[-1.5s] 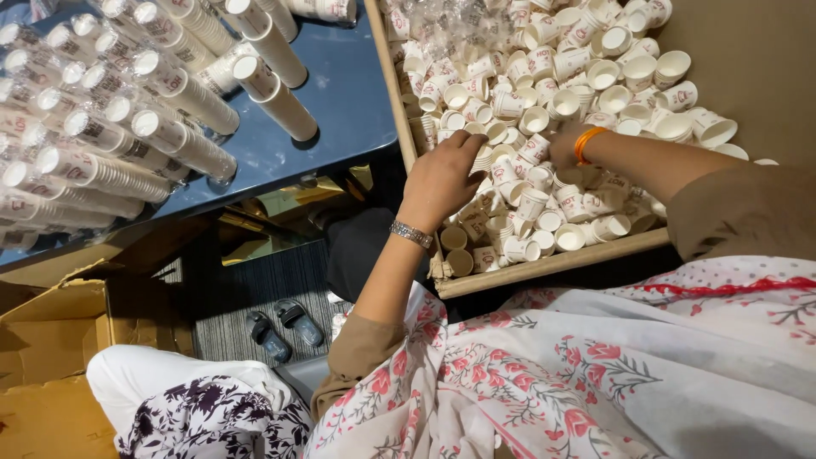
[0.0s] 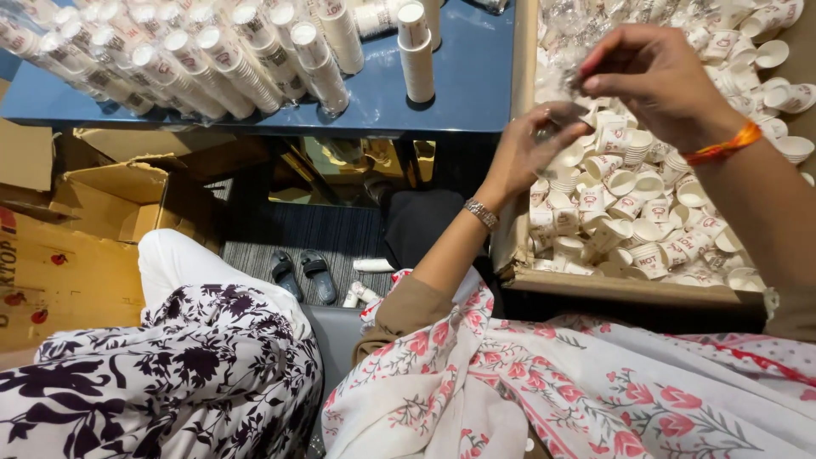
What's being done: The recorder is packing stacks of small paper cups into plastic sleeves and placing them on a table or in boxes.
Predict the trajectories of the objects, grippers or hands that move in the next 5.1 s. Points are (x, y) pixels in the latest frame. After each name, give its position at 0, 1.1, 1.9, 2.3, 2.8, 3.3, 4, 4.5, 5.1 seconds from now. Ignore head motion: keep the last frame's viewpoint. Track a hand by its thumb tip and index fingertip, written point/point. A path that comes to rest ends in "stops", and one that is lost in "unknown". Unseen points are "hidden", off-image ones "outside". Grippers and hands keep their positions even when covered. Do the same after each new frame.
stack of white paper cups: (416, 54) (416, 54) (416, 54) (416, 54) (416, 54) (416, 54) (435, 73) (428, 66) (444, 145)
clear plastic sleeve: (565, 92) hidden (430, 194) (416, 196) (449, 158) (414, 78) (435, 58) (432, 54) (443, 144)
left hand: (586, 137)/(577, 104) (562, 160)/(564, 126) (403, 148)/(408, 144) (409, 132)/(421, 144) (431, 150)/(436, 132) (387, 107)/(392, 104) (414, 86)/(419, 98) (400, 84)/(409, 95) (385, 81)/(390, 91)
right hand: (592, 83)/(592, 71) (644, 113)/(644, 107) (432, 147)/(425, 140) (423, 141)/(424, 139) (440, 103)/(443, 107) (437, 94)/(435, 95) (447, 89)/(447, 80) (435, 85)/(432, 78) (409, 103)/(414, 97)

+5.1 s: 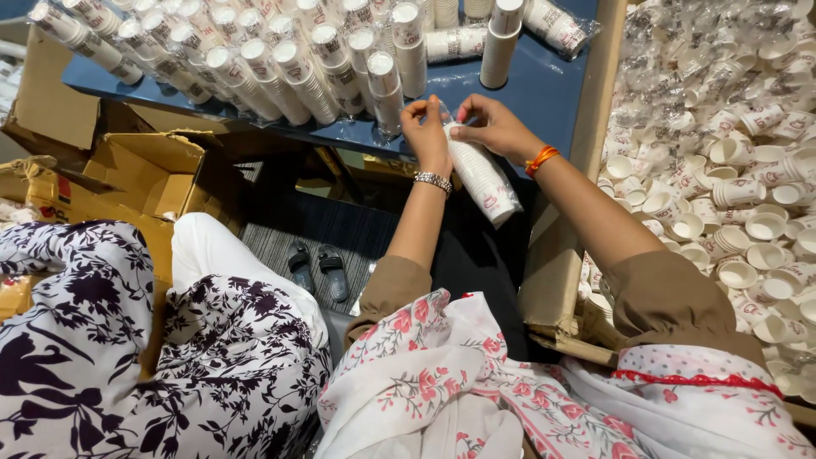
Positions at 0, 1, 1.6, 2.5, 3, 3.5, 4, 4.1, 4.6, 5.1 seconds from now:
stack of white paper cups: (485, 179) (406, 97) (386, 83) stops
stack of white paper cups: (501, 45) (501, 45) (501, 45) (501, 45) (501, 45) (501, 45) (501, 45) (501, 45) (501, 45) (472, 21)
clear plastic sleeve: (485, 179) (406, 97) (386, 83) stops
clear plastic sleeve: hidden hidden hidden hidden hidden hidden (654, 241) (614, 221) (467, 163) (456, 91)
left hand: (430, 95)/(434, 105) (431, 112)/(389, 104) (565, 113)/(522, 57) (715, 181)/(714, 129) (688, 198)/(686, 195) (705, 199)/(702, 188) (657, 171)/(654, 141) (610, 154)/(619, 132) (438, 153)/(442, 135) (426, 121)/(419, 116)
right hand: (455, 127)/(461, 120) (458, 127)/(459, 128) (593, 195)/(590, 180) (719, 176)/(708, 164) (666, 222)/(652, 198) (670, 215)/(666, 211) (683, 202)/(682, 181) (638, 188)/(630, 169) (455, 132)/(440, 123) (478, 24)/outside

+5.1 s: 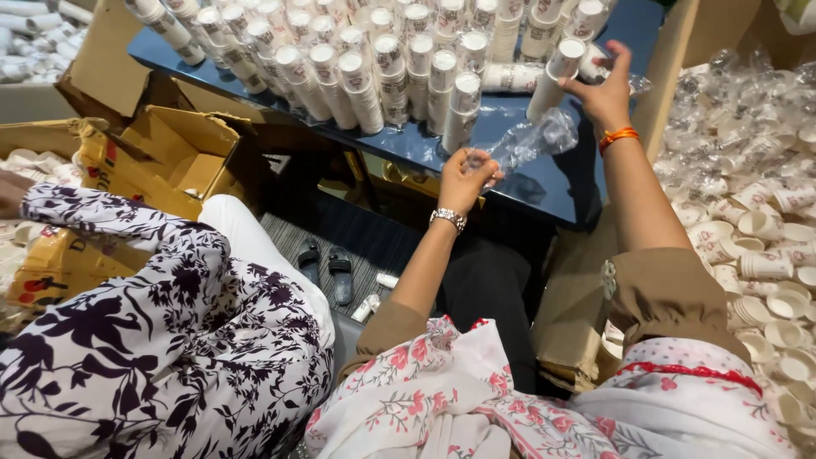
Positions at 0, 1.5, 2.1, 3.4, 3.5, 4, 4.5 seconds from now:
stack of white paper cups: (556, 79) (518, 132) (518, 132) (518, 138) stops
clear plastic sleeve: (529, 140) (540, 177) (496, 134) (517, 105) (519, 106) (523, 115) (517, 121)
left hand: (494, 162)/(487, 156) (510, 160)/(497, 157) (489, 143)/(482, 140) (499, 126)/(491, 151) (497, 125)/(492, 151) (500, 120)/(504, 157) (495, 142)/(488, 157)
right hand: (560, 82)/(607, 43) (518, 162)/(498, 175) (530, 169)/(518, 175) (532, 132)/(526, 126) (532, 131)/(527, 125) (528, 134)/(520, 135) (532, 144)/(532, 148)

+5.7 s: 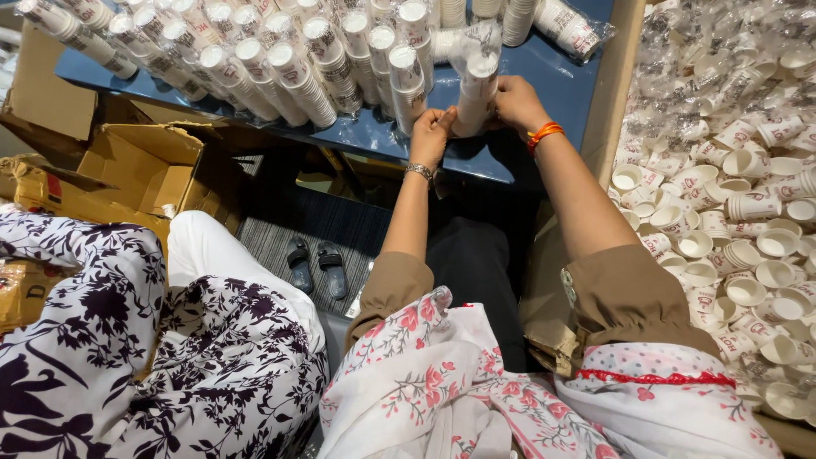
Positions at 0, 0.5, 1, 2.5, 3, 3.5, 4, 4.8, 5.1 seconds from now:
stack of white paper cups: (476, 93) (469, 132) (490, 170) (471, 122) (475, 85) (479, 76) stops
clear plastic sleeve: (477, 80) (469, 132) (490, 170) (474, 123) (475, 83) (478, 75) stops
left hand: (455, 106)/(453, 119) (442, 107)/(443, 114) (457, 121)/(446, 127) (441, 98)/(449, 114) (475, 164)/(460, 131) (504, 143)/(495, 120) (812, 196)/(813, 172) (627, 228)/(627, 216) (640, 228)/(642, 215)
right hand: (482, 93)/(476, 98) (484, 109)/(485, 102) (473, 108)/(478, 94) (469, 135)/(450, 106) (463, 124)/(483, 101) (546, 151)/(541, 128) (695, 237)/(713, 215) (653, 232)/(631, 222) (676, 223)/(653, 212)

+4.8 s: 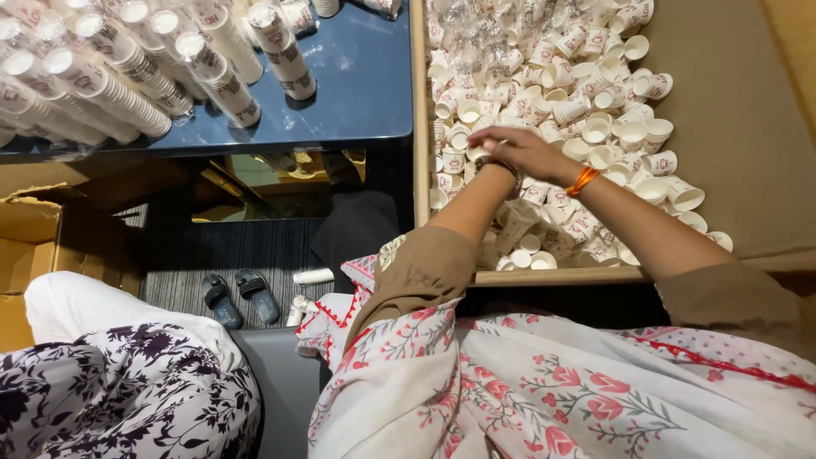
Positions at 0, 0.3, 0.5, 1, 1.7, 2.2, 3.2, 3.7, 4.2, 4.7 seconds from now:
short stack of paper cups: hidden hidden (522, 133) (522, 119) (523, 97) (521, 151) (527, 107) (537, 91) stops
left hand: (497, 164)/(496, 154) (503, 159)/(504, 148) (511, 148)/(502, 138) (511, 129)/(504, 116) (524, 121)/(518, 75) (503, 174)/(509, 138) (518, 134)/(510, 94) (522, 115)/(532, 73) (519, 126)/(526, 78) (521, 117)/(529, 59)
right hand: (486, 146)/(470, 145) (492, 128)/(475, 127) (521, 138)/(517, 129) (500, 183)/(496, 170) (536, 105)/(532, 96) (518, 192)/(519, 179) (569, 113)/(561, 86) (554, 82)/(552, 62) (549, 104)/(557, 95) (563, 65)/(561, 67)

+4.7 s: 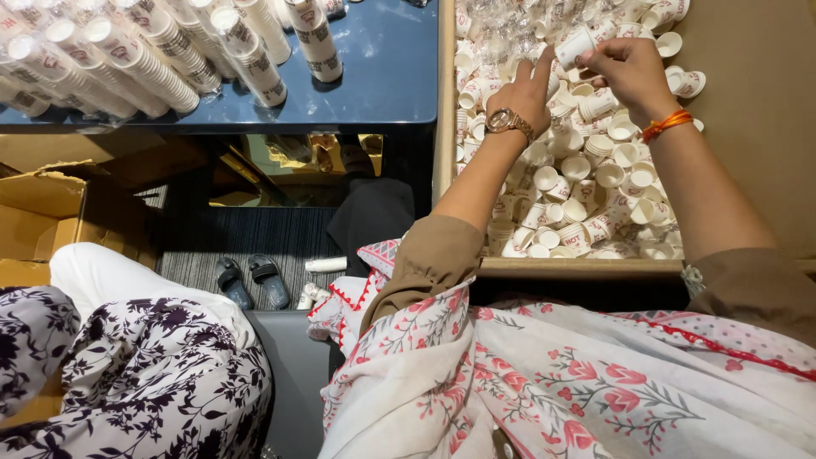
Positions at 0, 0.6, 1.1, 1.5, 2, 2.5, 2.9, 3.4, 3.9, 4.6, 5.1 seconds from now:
short stack of paper cups: (551, 87) (537, 82) (542, 80) (542, 82) (559, 83) (554, 86) (549, 80) (549, 81) (550, 82) (566, 81) (559, 93)
left hand: (536, 109)/(547, 49) (525, 105)/(529, 54) (530, 105)/(537, 61) (530, 106)/(534, 59) (543, 114)/(549, 52) (541, 112)/(543, 64) (543, 106)/(530, 67) (542, 107)/(532, 68) (542, 109)/(533, 65) (547, 112)/(540, 69) (557, 115)/(559, 56)
right hand: (581, 55)/(579, 58) (515, 164)/(523, 166) (495, 230)/(477, 212) (516, 213)/(498, 209) (572, 77)/(567, 51) (559, 84)/(554, 47) (565, 82)/(554, 93) (513, 207)/(498, 200) (519, 221)/(511, 199) (601, 93)/(593, 65) (567, 100)/(550, 55)

